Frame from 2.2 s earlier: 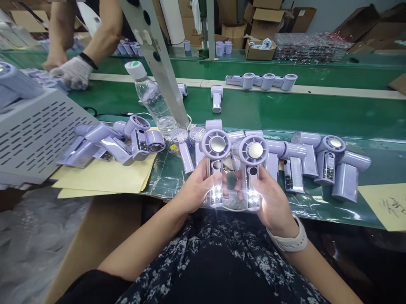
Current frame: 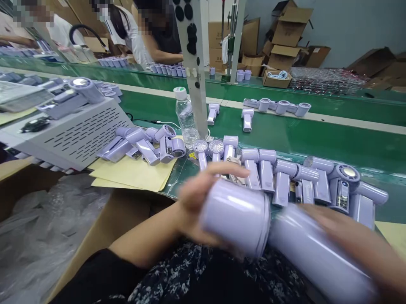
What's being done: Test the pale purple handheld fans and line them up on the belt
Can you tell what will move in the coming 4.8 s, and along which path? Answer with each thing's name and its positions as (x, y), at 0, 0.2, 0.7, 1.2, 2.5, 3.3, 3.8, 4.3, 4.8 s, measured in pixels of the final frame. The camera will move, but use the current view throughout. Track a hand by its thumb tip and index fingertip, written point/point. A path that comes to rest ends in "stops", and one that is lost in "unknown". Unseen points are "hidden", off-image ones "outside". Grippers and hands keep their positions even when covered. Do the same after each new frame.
pale purple handheld fan: (220, 164) (208, 158) (270, 200) outside hidden hidden hidden hidden hidden
pale purple handheld fan: (280, 208) (280, 215) (278, 233) outside hidden hidden hidden hidden hidden
pale purple handheld fan: (202, 155) (202, 155) (202, 155) (200, 155) (179, 162) (178, 159) (182, 165) (189, 169) (211, 189)
pale purple handheld fan: hidden hidden hidden hidden (195, 152) (198, 152) (200, 154) (206, 163) (228, 187)
small off-white cloth: (236, 171) (236, 171) (236, 171) (236, 171) (236, 171) (236, 171) (236, 171) (237, 163) (246, 167)
white charging cable: hidden (256, 207) (256, 207) (256, 207) (221, 199) (233, 187) (224, 221) (240, 215) (240, 215)

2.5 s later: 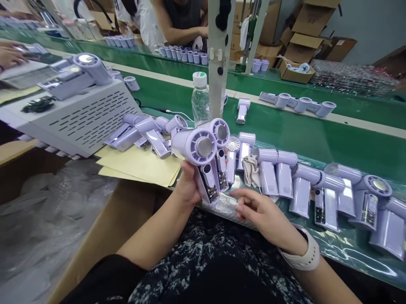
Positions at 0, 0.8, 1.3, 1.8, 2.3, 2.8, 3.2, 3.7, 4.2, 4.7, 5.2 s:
pale purple handheld fan: (200, 162) (200, 158) (203, 166) (211, 171) (235, 196) (229, 211) (223, 187) (232, 161) (248, 170) (243, 167) (239, 165)
pale purple handheld fan: (219, 152) (222, 152) (225, 155) (232, 167) (256, 197) (246, 217) (244, 184) (299, 168) (284, 177) (283, 178) (278, 182)
small off-white cloth: (251, 171) (251, 171) (251, 171) (256, 165) (272, 173) (245, 180) (277, 151) (288, 149) (309, 146) stops
white charging cable: (238, 204) (258, 195) (246, 233) (265, 229) stops
left hand: (180, 160)/(212, 163) (182, 149)/(214, 164) (181, 162)/(218, 171) (192, 161)/(223, 180) (221, 184)/(243, 208) (231, 179)/(239, 211) (215, 175)/(236, 195) (242, 175)/(243, 162) (263, 191)/(256, 172) (257, 189)/(252, 170) (250, 181)/(244, 171)
right hand: (234, 203)/(228, 198) (231, 201)/(231, 214) (234, 195)/(232, 211) (260, 162)/(251, 162) (272, 160)/(255, 157) (231, 180)/(221, 166) (265, 150)/(276, 131) (283, 188)/(278, 174) (275, 192)/(269, 182) (275, 193)/(269, 186) (274, 189)/(264, 186)

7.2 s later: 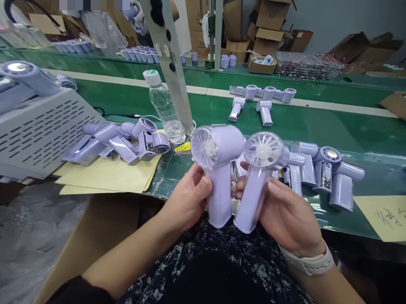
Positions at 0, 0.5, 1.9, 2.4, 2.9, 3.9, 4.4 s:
pale purple handheld fan: (218, 169) (246, 148) (211, 174) (199, 169) (181, 160) outside hidden
pale purple handheld fan: (257, 176) (310, 171) (235, 183) (292, 189) hidden outside hidden
small off-white cloth: (252, 129) (252, 129) (252, 129) (252, 129) (252, 129) (180, 158) (179, 160)
left hand: (213, 179)/(221, 170) (253, 157)/(257, 148) (212, 193)/(211, 167) unknown
right hand: (266, 177)/(248, 176) (303, 161)/(272, 163) (245, 188)/(242, 160) unknown

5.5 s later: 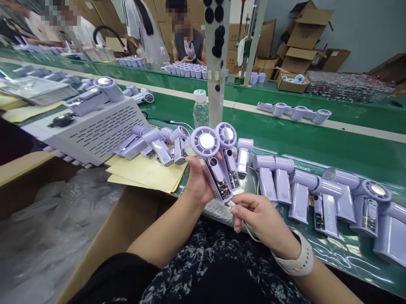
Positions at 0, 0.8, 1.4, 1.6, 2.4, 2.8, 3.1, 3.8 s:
pale purple handheld fan: (211, 159) (201, 165) (177, 164) (157, 176) (183, 196) (191, 198) (198, 202) (198, 201)
pale purple handheld fan: (228, 152) (224, 157) (195, 152) (183, 165) (208, 191) (216, 197) (216, 217) (215, 217)
small off-white cloth: hidden hidden hidden (207, 172) (223, 164) (233, 163) (217, 186) (219, 182)
left hand: (187, 153)/(220, 161) (182, 158)/(215, 172) (153, 165)/(193, 170) (130, 178)/(176, 181) (157, 190)/(196, 205) (169, 187)/(204, 211) (184, 182)/(210, 215) (186, 177)/(207, 212)
right hand: (228, 204)/(229, 206) (233, 198)/(234, 216) (237, 187)/(234, 191) (214, 172)/(211, 169) (214, 166)/(212, 154) (218, 158)/(213, 165) (213, 166)/(200, 150) (212, 194)/(205, 170)

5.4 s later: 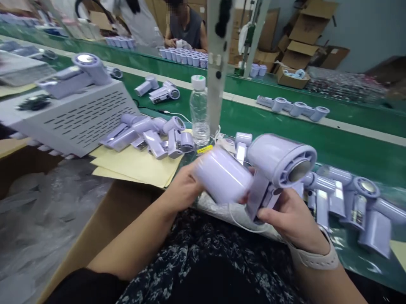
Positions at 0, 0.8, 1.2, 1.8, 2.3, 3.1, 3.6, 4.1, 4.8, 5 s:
pale purple handheld fan: (222, 175) hidden (310, 202) (300, 198) (296, 194) (265, 201) hidden (309, 215) (322, 219) hidden
pale purple handheld fan: (276, 173) (291, 197) (287, 195) (291, 208) (295, 202) (286, 193) (314, 218) (306, 212) (296, 203) (294, 204)
left hand: (215, 183)/(218, 168) (259, 209)/(257, 188) (255, 205)/(254, 183) (259, 204)/(258, 194) (257, 200)/(254, 187) (238, 184)/(235, 177) (255, 201)/(247, 186) (255, 197)/(260, 193) (261, 203)/(247, 187) (260, 202)/(244, 187)
right hand: (247, 203)/(244, 184) (278, 205)/(266, 197) (272, 209)/(266, 189) (277, 210)/(271, 200) (281, 206)/(273, 197) (287, 197)/(270, 197) (307, 210)/(285, 197) (303, 195)/(281, 210) (295, 193)/(285, 184) (291, 191)/(279, 184)

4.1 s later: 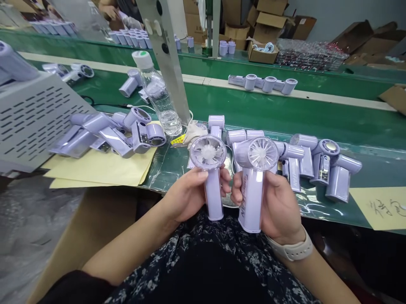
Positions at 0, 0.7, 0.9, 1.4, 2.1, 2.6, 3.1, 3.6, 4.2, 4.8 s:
pale purple handheld fan: (211, 173) hidden hidden hidden hidden outside outside outside hidden hidden
pale purple handheld fan: (255, 177) (255, 172) (254, 173) (262, 208) (273, 183) (386, 171) outside outside hidden hidden
pale purple handheld fan: (324, 160) (324, 160) (324, 160) (324, 160) (324, 160) (324, 160) (326, 157) (266, 153) (117, 170) (121, 190)
pale purple handheld fan: (342, 176) (342, 176) (342, 176) (342, 176) (342, 176) (342, 176) (348, 164) (272, 148) (113, 187) (129, 195)
small off-white cloth: (195, 133) (195, 133) (195, 133) (195, 133) (195, 133) (190, 138) (183, 144) (178, 142) (170, 146) (170, 166)
left hand: (213, 174)/(225, 170) (222, 179)/(215, 168) (221, 178)/(213, 168) (217, 195)/(214, 179) (262, 193)/(230, 128) (184, 152)/(183, 136) (173, 149)/(171, 153) (231, 173)/(243, 157) (94, 181)/(139, 185) (136, 175)/(167, 202)
right hand: (263, 163)/(244, 181) (261, 164)/(252, 157) (257, 163)/(247, 159) (254, 220)/(274, 173) (264, 198)/(265, 137) (389, 172)/outside (309, 161)/(316, 168) (271, 169)/(267, 158) (171, 147)/(168, 153) (145, 180)/(138, 169)

